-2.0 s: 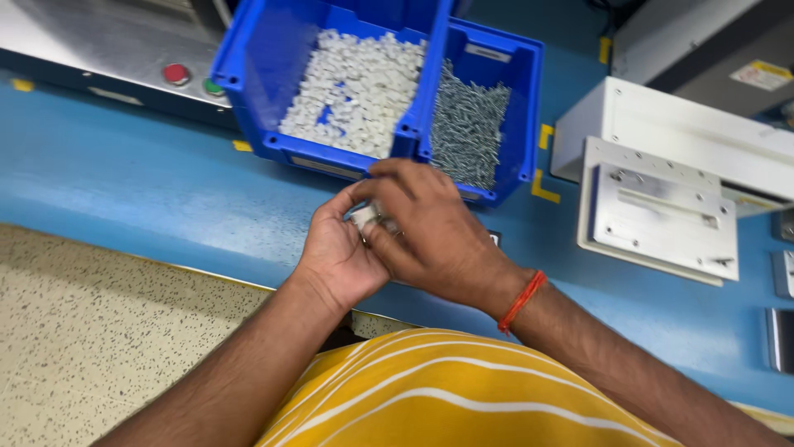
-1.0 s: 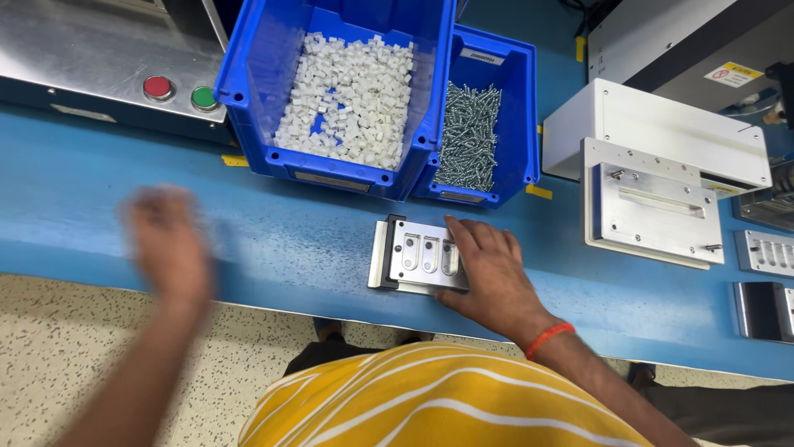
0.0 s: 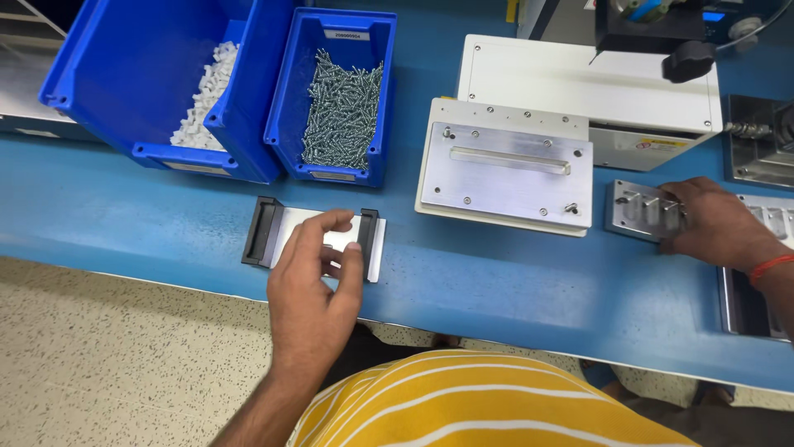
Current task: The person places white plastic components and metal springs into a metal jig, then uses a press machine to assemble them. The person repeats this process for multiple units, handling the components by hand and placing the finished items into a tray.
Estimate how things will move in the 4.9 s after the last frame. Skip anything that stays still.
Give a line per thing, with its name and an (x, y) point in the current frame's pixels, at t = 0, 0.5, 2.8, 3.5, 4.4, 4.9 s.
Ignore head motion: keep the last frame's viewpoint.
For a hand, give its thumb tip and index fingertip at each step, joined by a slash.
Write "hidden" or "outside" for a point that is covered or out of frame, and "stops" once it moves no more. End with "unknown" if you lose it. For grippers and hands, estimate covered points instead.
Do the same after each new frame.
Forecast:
empty five-slot metal jig plate: (660, 214) (715, 211) stops
left hand: (353, 250)/(344, 218) (372, 250)/(365, 219) (375, 295)/(373, 269) (362, 149)/(360, 106) (351, 110)/(354, 109) (337, 109)/(339, 111)
right hand: (662, 252)/(667, 187) (725, 257)/(763, 159) outside (500, 344)/(555, 274) (510, 345)/(562, 274) (509, 345)/(562, 273)

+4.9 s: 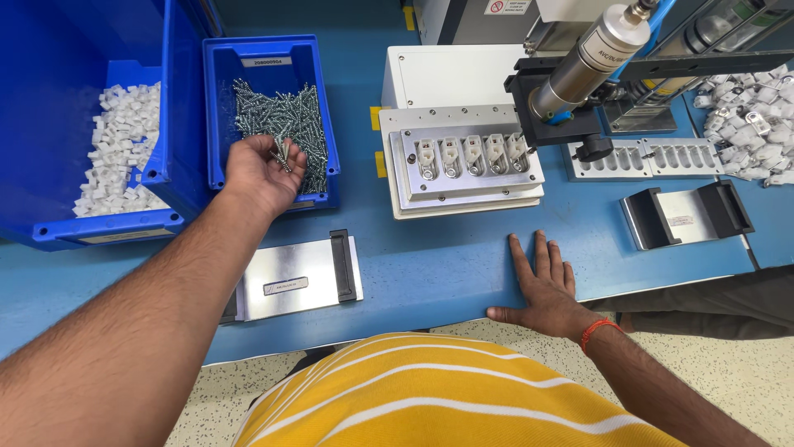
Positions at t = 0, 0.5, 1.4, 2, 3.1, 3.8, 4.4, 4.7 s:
handful of small metal springs: (282, 154) (279, 156) (290, 158) (293, 157) (305, 194) (523, 220) (574, 230) (554, 223)
left hand: (272, 136)/(275, 138) (265, 134)/(286, 132) (282, 134)/(290, 132) (293, 130)/(297, 129) (304, 182)/(319, 156) (514, 192)/(514, 172) (607, 202)/(593, 183) (580, 190)/(571, 179)
right hand: (488, 316)/(512, 240) (489, 315)/(513, 240) (489, 314)/(512, 239) (492, 313)/(513, 237) (490, 317)/(514, 234) (558, 218)/(555, 188) (630, 199)/(621, 182) (647, 110)/(649, 98)

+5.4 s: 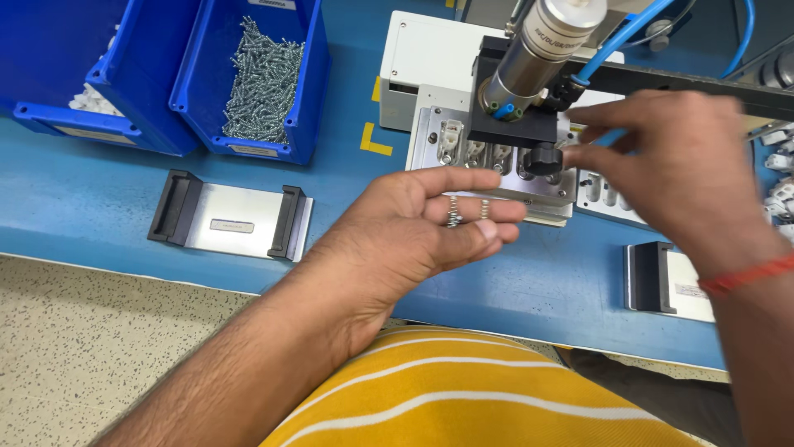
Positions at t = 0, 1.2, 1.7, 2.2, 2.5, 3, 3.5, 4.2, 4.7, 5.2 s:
handful of small metal springs: (464, 211) (443, 220) (446, 181) (401, 177) (389, 145) (337, 102) (326, 109) (342, 104) (329, 119) hidden
left hand: (489, 235)/(497, 185) (454, 233)/(482, 194) (444, 205)/(451, 172) (394, 190)/(403, 146) (366, 162)/(375, 118) (323, 116)/(336, 76) (320, 115)/(329, 106) (335, 110)/(340, 106) (325, 125)/(331, 121) (351, 135)/(357, 113)
right hand: (575, 154)/(584, 129) (574, 157)/(578, 137) (486, 192)/(481, 158) (428, 188)/(429, 159) (421, 160)/(420, 137) (451, 105)/(460, 97) (428, 128)/(431, 103) (415, 99)/(420, 83) (418, 130)/(422, 116) (371, 139)/(366, 119)

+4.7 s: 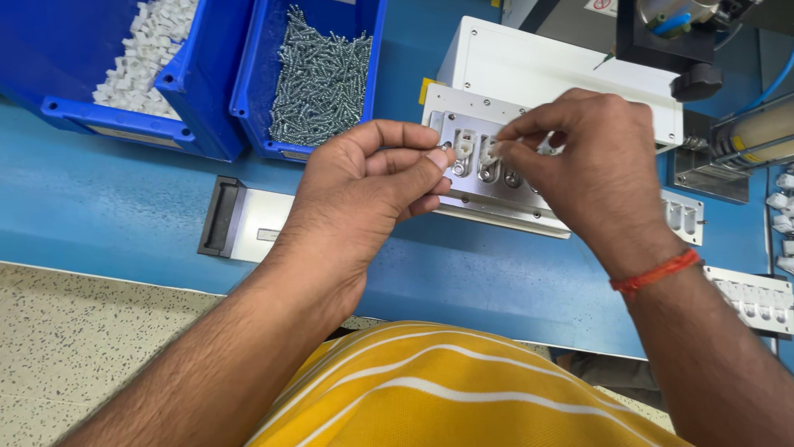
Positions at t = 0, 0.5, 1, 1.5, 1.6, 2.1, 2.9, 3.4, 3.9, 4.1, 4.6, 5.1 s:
five-slot metal jig plate with components: (512, 165) (512, 165) (512, 165) (512, 165) (512, 165) (521, 160) (281, 222) (273, 224) (282, 225) stops
handful of small white plastic components: hidden hidden hidden hidden hidden hidden hidden hidden hidden hidden (175, 55) (189, 232)
left hand: (446, 157)/(440, 148) (477, 171)/(474, 145) (464, 157)/(449, 101) (379, 161)/(383, 139) (365, 163)/(373, 147) (242, 159)/(254, 148) (72, 140)/(84, 123) (88, 91)/(95, 73) (238, 116)/(233, 92) (235, 106)/(243, 114) (179, 31)/(179, 41) (204, 180)/(221, 205)
right hand: (502, 152)/(508, 138) (498, 177)/(489, 154) (499, 150)/(501, 130) (479, 140)/(482, 129) (479, 141)/(496, 121) (529, 211)/(531, 119) (289, 264)/(297, 192) (269, 251)/(269, 182) (314, 287)/(324, 259) (300, 287)/(309, 259) (233, 270)/(251, 238) (216, 210)/(225, 184)

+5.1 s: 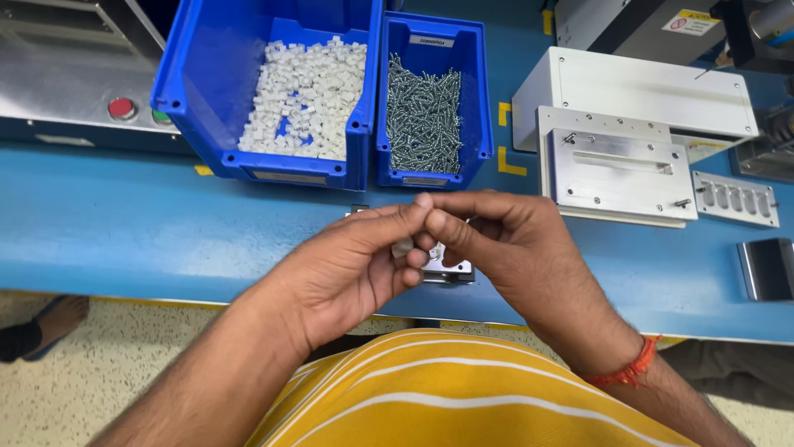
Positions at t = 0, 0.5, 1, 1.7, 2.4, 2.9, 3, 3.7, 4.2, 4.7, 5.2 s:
handful of small white plastic components: (403, 246) (434, 246) (391, 237) (374, 222) (372, 224) (391, 227) (398, 224) (375, 242) (350, 242) (371, 227) (373, 220)
left hand: (419, 201)/(425, 221) (430, 241)/(430, 236) (388, 239)/(397, 227) (363, 224)/(374, 215) (361, 223)/(372, 217) (379, 227)/(386, 220) (386, 225)/(391, 219) (384, 224)/(400, 214) (354, 205)/(377, 221) (367, 225)/(380, 215) (367, 219)/(379, 213)
right hand: (435, 224)/(421, 204) (485, 228)/(473, 220) (461, 233)/(456, 226) (464, 231)/(462, 229) (461, 231)/(463, 231) (454, 226)/(455, 219) (443, 217)/(439, 202) (452, 224)/(449, 220) (443, 230)/(446, 228) stops

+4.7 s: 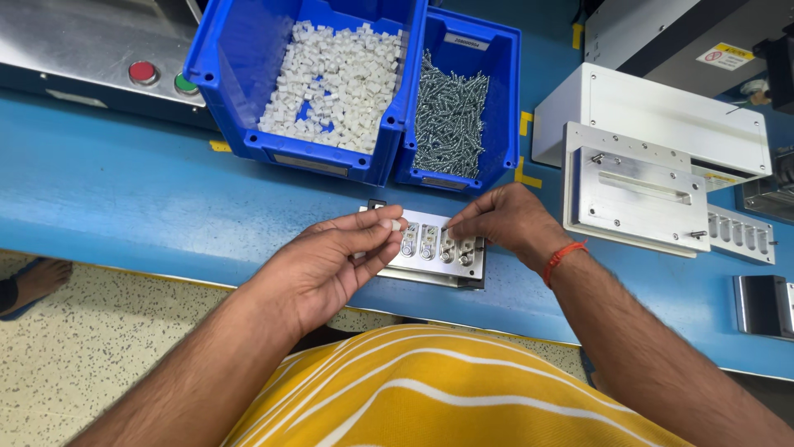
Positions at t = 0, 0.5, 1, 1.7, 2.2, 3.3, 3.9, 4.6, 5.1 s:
handful of small white plastic components: (390, 226) (393, 220) (420, 221) (371, 246) (364, 231) hidden hidden (388, 223) hidden
left hand: (387, 224)/(399, 214) (388, 218)/(399, 213) (412, 222)/(418, 207) (376, 229)/(390, 228) (365, 230)/(382, 227) (383, 228)/(387, 219) (349, 237)/(360, 234) (382, 225)/(386, 221) (377, 240)/(378, 226)
right hand: (455, 236)/(457, 233) (454, 236)/(458, 233) (452, 223)/(446, 210) (440, 228)/(441, 226) (437, 231)/(440, 230) (426, 227)/(425, 222) (416, 227)/(420, 224) (395, 237)/(390, 215) (397, 223)/(400, 218)

